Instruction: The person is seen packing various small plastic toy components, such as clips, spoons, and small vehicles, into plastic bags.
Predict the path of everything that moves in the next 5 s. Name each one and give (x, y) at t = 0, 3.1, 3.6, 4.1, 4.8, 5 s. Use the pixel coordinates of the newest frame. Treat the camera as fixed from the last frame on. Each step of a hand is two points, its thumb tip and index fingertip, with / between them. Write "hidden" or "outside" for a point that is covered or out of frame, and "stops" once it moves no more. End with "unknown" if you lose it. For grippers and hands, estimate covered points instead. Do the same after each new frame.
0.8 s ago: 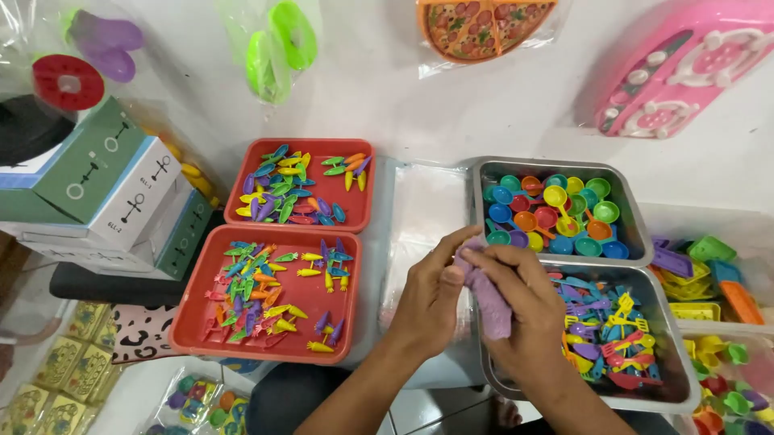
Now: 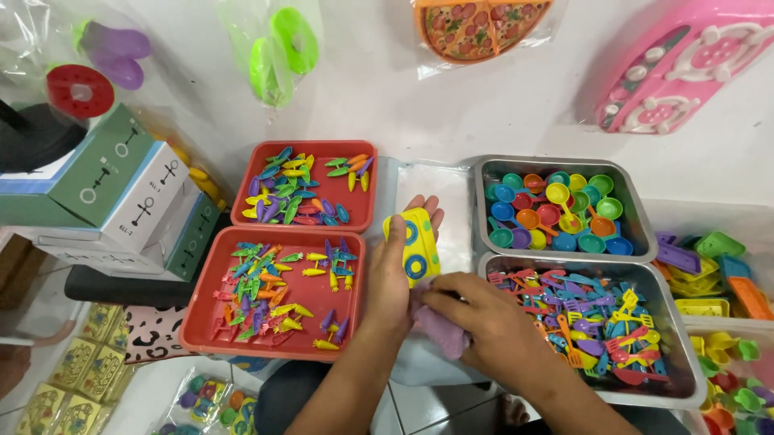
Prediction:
purple cleaning cloth: (439, 326) hidden (494, 228) (500, 236) (469, 270) (486, 288)
small yellow toy pot: hidden hidden hidden (511, 253) (498, 276) (513, 284)
right hand: (433, 317)/(421, 297) (728, 347)/(721, 340) outside (508, 285)/(527, 251) (490, 303)/(502, 255) (502, 305)/(508, 266)

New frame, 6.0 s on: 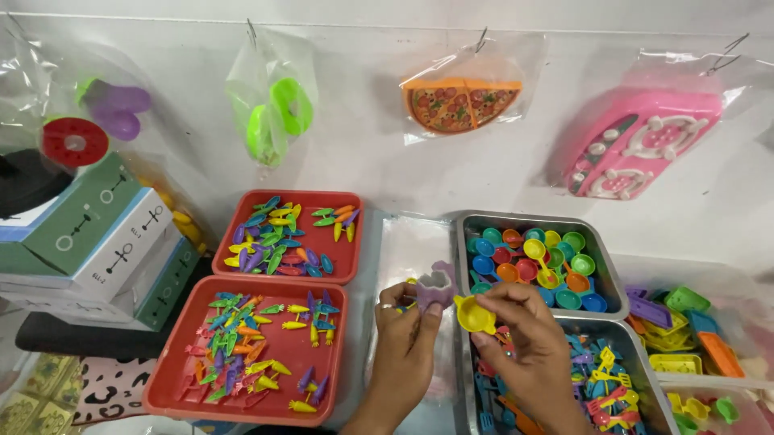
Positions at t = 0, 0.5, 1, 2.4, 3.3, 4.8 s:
purple cleaning cloth: (434, 290) (444, 320) (451, 329) (443, 316) (430, 302) (436, 327)
small yellow toy pot: (475, 314) (462, 317) (450, 341) (459, 330) (461, 319) (462, 318)
left hand: (436, 315)/(447, 308) (435, 320)/(448, 302) (433, 331)/(447, 328) (441, 330)/(447, 294) (437, 320)/(437, 297) (430, 320)/(445, 298)
right hand: (476, 342)/(479, 304) (463, 350)/(465, 293) (448, 375)/(449, 321) (456, 351)/(457, 312) (456, 340)/(459, 300) (459, 346)/(463, 304)

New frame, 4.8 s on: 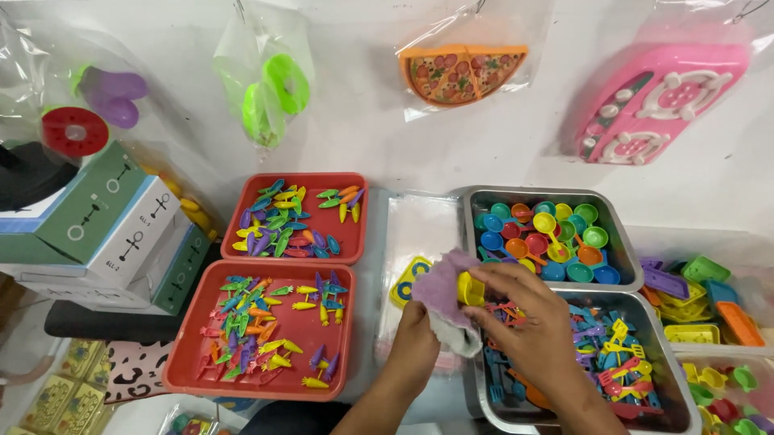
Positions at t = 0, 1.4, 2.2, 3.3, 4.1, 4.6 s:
purple cleaning cloth: (445, 298) (461, 305) (446, 289) (442, 299) (448, 296) (449, 296)
small yellow toy pot: (470, 288) (479, 302) (472, 301) (466, 299) (478, 277) (471, 290)
left hand: (438, 292)/(453, 269) (453, 322)/(459, 282) (444, 301)/(453, 290) (449, 311)/(448, 285) (448, 305)/(447, 280) (455, 309)/(455, 276)
right hand: (467, 315)/(471, 273) (481, 331)/(478, 279) (465, 322)/(476, 267) (466, 318)/(467, 286) (481, 300)/(473, 273) (466, 310)/(466, 281)

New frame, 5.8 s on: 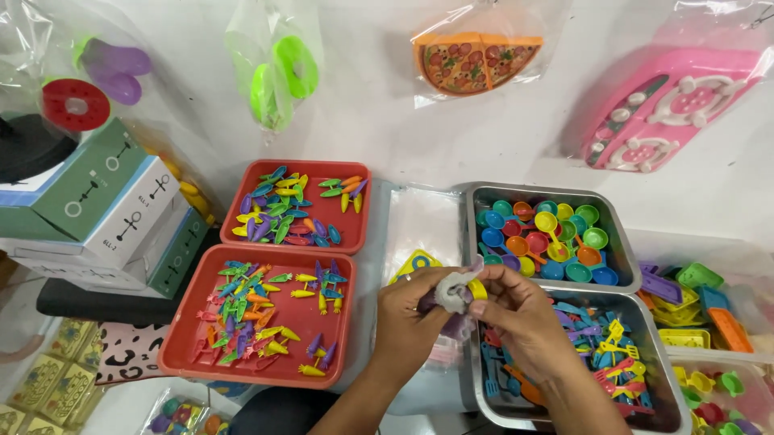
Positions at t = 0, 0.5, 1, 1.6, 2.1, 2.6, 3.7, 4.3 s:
purple cleaning cloth: (453, 298) (451, 287) (439, 289) (431, 283) (442, 290) (454, 267) (446, 295) (445, 291)
small yellow toy pot: (476, 290) (496, 272) (494, 284) (469, 303) (464, 297) (481, 284) (475, 285) (455, 285)
left hand: (459, 305)/(466, 275) (432, 280)/(441, 267) (386, 264)/(430, 256) (426, 269)/(435, 276) (420, 268)/(453, 281) (448, 296)/(452, 295) (435, 279)/(453, 275) (447, 290)/(454, 277)
right hand: (473, 312)/(473, 280) (511, 284)/(504, 261) (500, 294)/(499, 265) (459, 319)/(456, 282) (456, 320)/(465, 262) (478, 304)/(496, 273) (473, 313)/(475, 263) (460, 314)/(461, 278)

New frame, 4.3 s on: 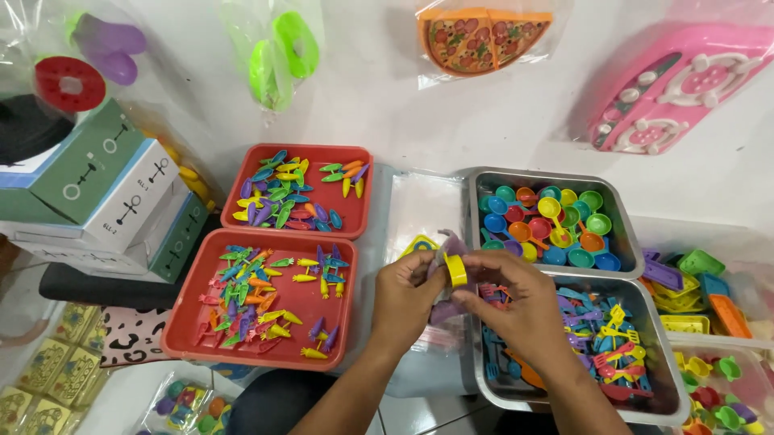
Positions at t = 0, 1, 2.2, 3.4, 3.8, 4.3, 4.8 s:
purple cleaning cloth: (445, 275) (458, 270) (449, 272) (473, 283) (446, 267) (462, 256) (455, 275)
small yellow toy pot: (456, 269) (477, 255) (478, 267) hidden (469, 261) (487, 271) (463, 264)
left hand: (448, 275)/(454, 262) (438, 281)/(450, 251) (443, 268)/(454, 256) (463, 281)/(466, 257) (433, 262)/(446, 254) (453, 293)/(456, 276) (448, 270)/(457, 278)
right hand: (460, 299)/(462, 262) (484, 272)/(481, 242) (486, 279)/(489, 256) (486, 278)/(474, 265) (473, 281)/(469, 252) (495, 268)/(498, 250) (471, 278)/(468, 256)

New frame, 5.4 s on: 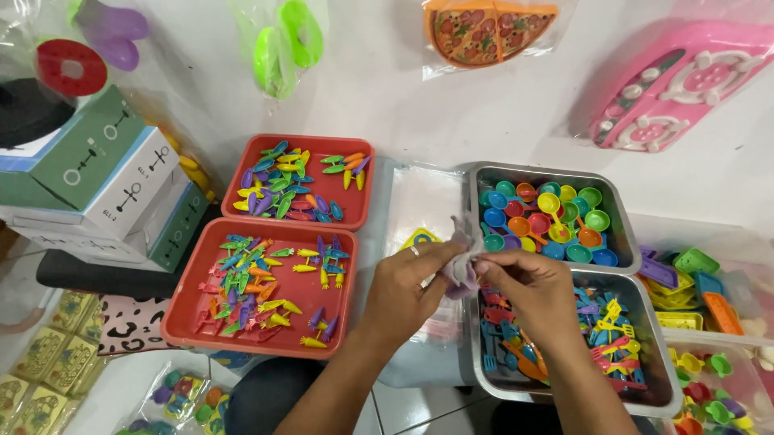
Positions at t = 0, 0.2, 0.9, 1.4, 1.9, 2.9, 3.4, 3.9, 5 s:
purple cleaning cloth: (462, 263) (460, 259) (371, 217) (387, 220) (393, 224) (456, 242) (473, 265) (472, 266) (455, 249)
small yellow toy pot: (448, 230) (442, 223) (427, 203) stops
small red toy pan: (539, 224) (539, 224) (539, 224) (539, 224) (549, 210) (490, 241) (483, 252) (476, 264) (462, 253)
left hand: (452, 265)/(466, 254) (440, 261)/(456, 251) (346, 206)/(351, 218) (356, 206)/(371, 205) (352, 211)/(376, 201) (455, 269)/(462, 252) (473, 279)/(474, 269) (470, 276)/(471, 261) (448, 267)/(462, 267)
right hand: (480, 269)/(479, 262) (481, 265)/(484, 264) (437, 204)/(437, 197) (558, 203)/(552, 208) (546, 226)/(550, 222) (502, 269)/(499, 257) (510, 286)/(498, 280) (503, 289)/(496, 275) (465, 287)/(470, 275)

